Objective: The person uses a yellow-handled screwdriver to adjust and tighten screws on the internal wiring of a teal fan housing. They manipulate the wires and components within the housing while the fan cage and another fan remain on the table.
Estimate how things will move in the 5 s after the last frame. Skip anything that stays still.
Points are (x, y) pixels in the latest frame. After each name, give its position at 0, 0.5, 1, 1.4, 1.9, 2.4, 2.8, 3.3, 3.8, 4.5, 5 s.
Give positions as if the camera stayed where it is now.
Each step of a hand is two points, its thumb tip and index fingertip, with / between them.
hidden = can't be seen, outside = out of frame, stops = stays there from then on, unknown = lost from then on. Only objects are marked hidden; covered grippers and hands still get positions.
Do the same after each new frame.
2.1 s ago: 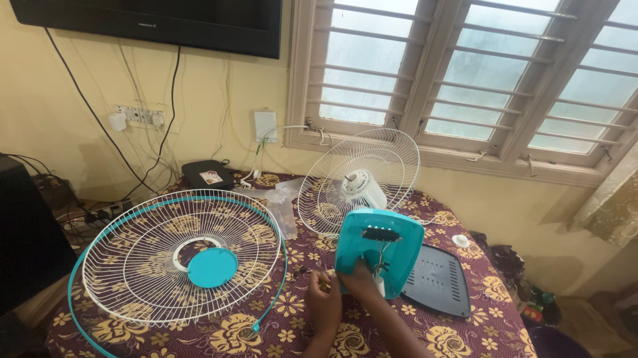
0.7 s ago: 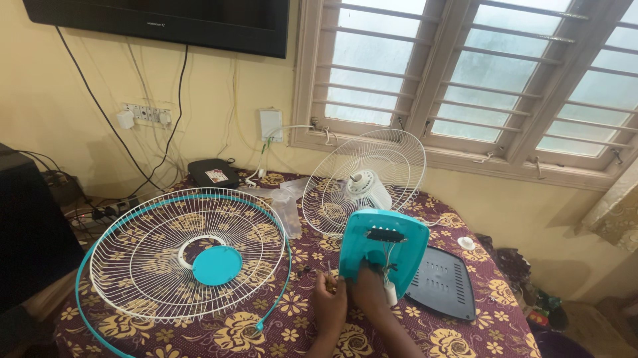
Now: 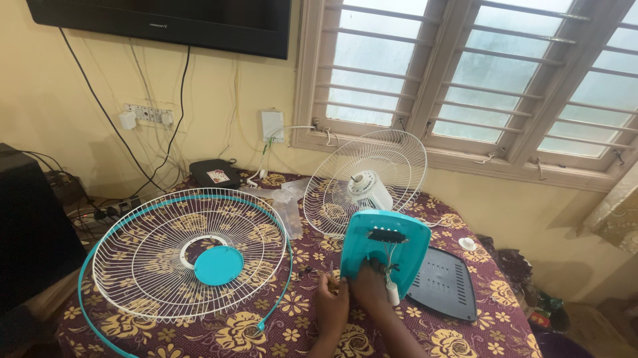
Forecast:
yellow-handled screwdriver: (333, 282) (333, 282) (333, 282) (334, 279) (344, 286) (341, 285) (335, 276) (354, 292) (362, 297) (395, 283) (388, 247)
left hand: (344, 278)/(337, 287) (344, 277)/(339, 286) (344, 278)/(338, 287) (344, 276)/(338, 281) (355, 279)/(354, 276) (352, 281)/(354, 277) (347, 277)/(351, 276) (344, 280)/(345, 280) (339, 275)/(343, 275) (350, 280)/(349, 280) (358, 265)/(356, 259)
right hand: (347, 279)/(365, 260) (369, 279)/(365, 270) (368, 277)/(367, 271) (363, 276)/(368, 281) (363, 283)/(374, 293) (357, 289)/(371, 300) (342, 301)/(347, 286) (359, 300)/(361, 289) (364, 306)/(371, 301) (384, 278)/(390, 273) (378, 248)/(393, 250)

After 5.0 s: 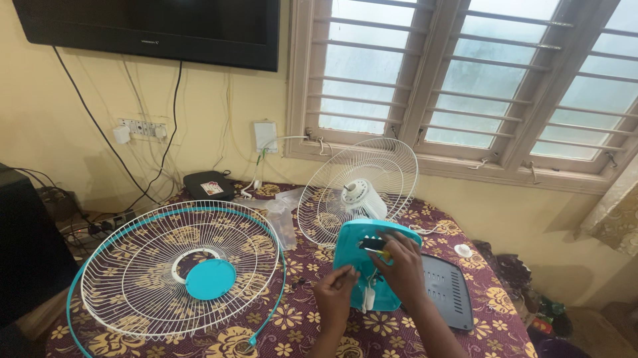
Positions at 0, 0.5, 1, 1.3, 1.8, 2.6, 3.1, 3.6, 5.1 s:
yellow-handled screwdriver: (382, 254) (377, 252) (377, 253) (376, 251) (390, 258) (390, 266) (388, 266) (388, 266) (378, 265)
left hand: (353, 272)/(351, 267) (360, 252)/(357, 249) (359, 247)/(356, 243) stops

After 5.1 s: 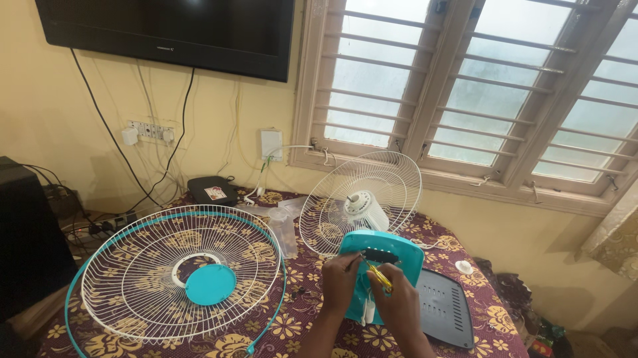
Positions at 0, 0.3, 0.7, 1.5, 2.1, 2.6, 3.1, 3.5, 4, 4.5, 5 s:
yellow-handled screwdriver: (380, 276) (379, 278) (377, 279) (381, 275) (371, 277) (367, 280) (369, 275) (362, 276) (367, 283) stops
right hand: (370, 276)/(382, 268) (374, 280)/(380, 271) (368, 282)/(377, 275) (377, 278)/(385, 270) (361, 286)/(376, 276) (364, 289)/(367, 272) (360, 290)/(369, 280) (358, 297)/(359, 279) (354, 295)/(375, 299) (365, 292)/(367, 276) (357, 295)/(376, 291)

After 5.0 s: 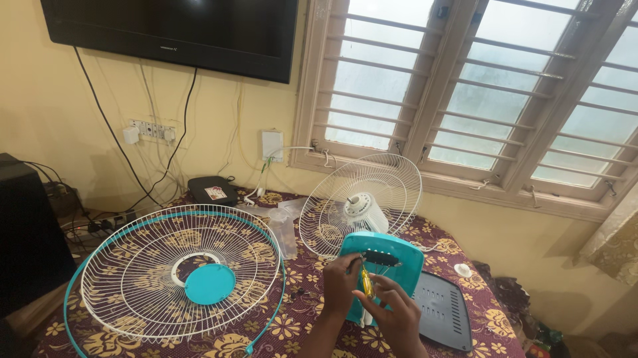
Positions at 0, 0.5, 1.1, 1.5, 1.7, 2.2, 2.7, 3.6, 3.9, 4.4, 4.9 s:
right hand: (358, 296)/(376, 293) (366, 297)/(368, 283) (361, 298)/(376, 292) (364, 302)/(365, 287) (360, 299)/(367, 289) (357, 299)/(364, 290) (364, 300)/(364, 289) (363, 305)/(360, 290) (355, 304)/(362, 295) (354, 305)/(358, 294) (357, 303)/(363, 292)

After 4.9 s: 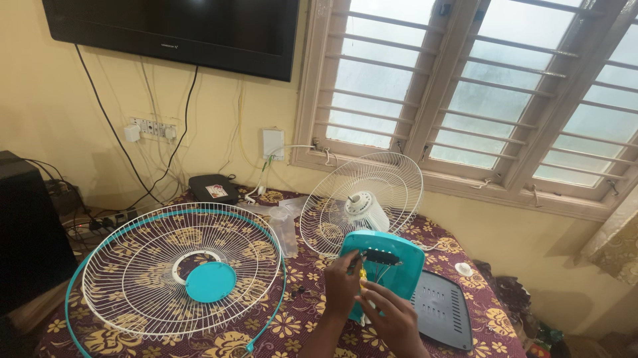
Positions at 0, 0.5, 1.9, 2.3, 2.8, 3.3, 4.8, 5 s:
left hand: (364, 259)/(358, 250) (364, 263)/(356, 254) (373, 287)/(362, 274) (368, 287)/(364, 275) (372, 287)/(363, 273) (372, 289)/(367, 273) stops
right hand: (358, 302)/(363, 291) (357, 301)/(362, 291) (353, 304)/(366, 301) (362, 303)/(362, 292) (354, 308)/(367, 303) (364, 304)/(362, 293) (359, 304)/(377, 295) (365, 308)/(365, 292)

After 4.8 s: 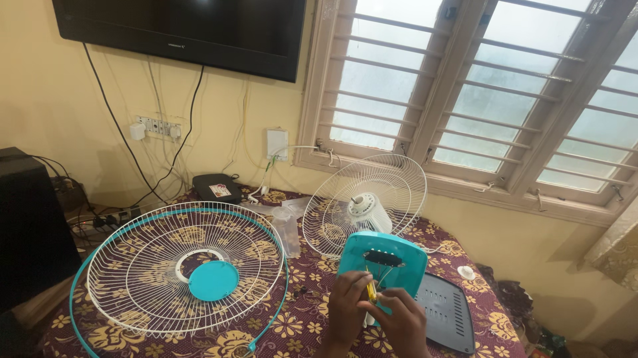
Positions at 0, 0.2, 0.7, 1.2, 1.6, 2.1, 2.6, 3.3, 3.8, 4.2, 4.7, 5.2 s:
yellow-handled screwdriver: (371, 287) (370, 287) (370, 284) (372, 287) (371, 282) (370, 282) (369, 274) (374, 276) (369, 280) (368, 279) (368, 276) (378, 275)
left hand: (373, 293)/(369, 276) (370, 291)/(371, 274) (374, 290)/(367, 274) (369, 289)/(371, 273) (368, 285)/(369, 268) (363, 264)/(358, 251) (367, 257)/(365, 251) stops
right hand: (361, 304)/(379, 296) (367, 308)/(367, 293) (364, 300)/(371, 291) (369, 302)/(375, 284) (370, 295)/(373, 283) (363, 299)/(382, 298) (368, 297)/(369, 283) (368, 291)/(378, 287) (365, 295)/(374, 290) (360, 296)/(373, 290) (372, 297)/(373, 284) (379, 293)/(385, 280)

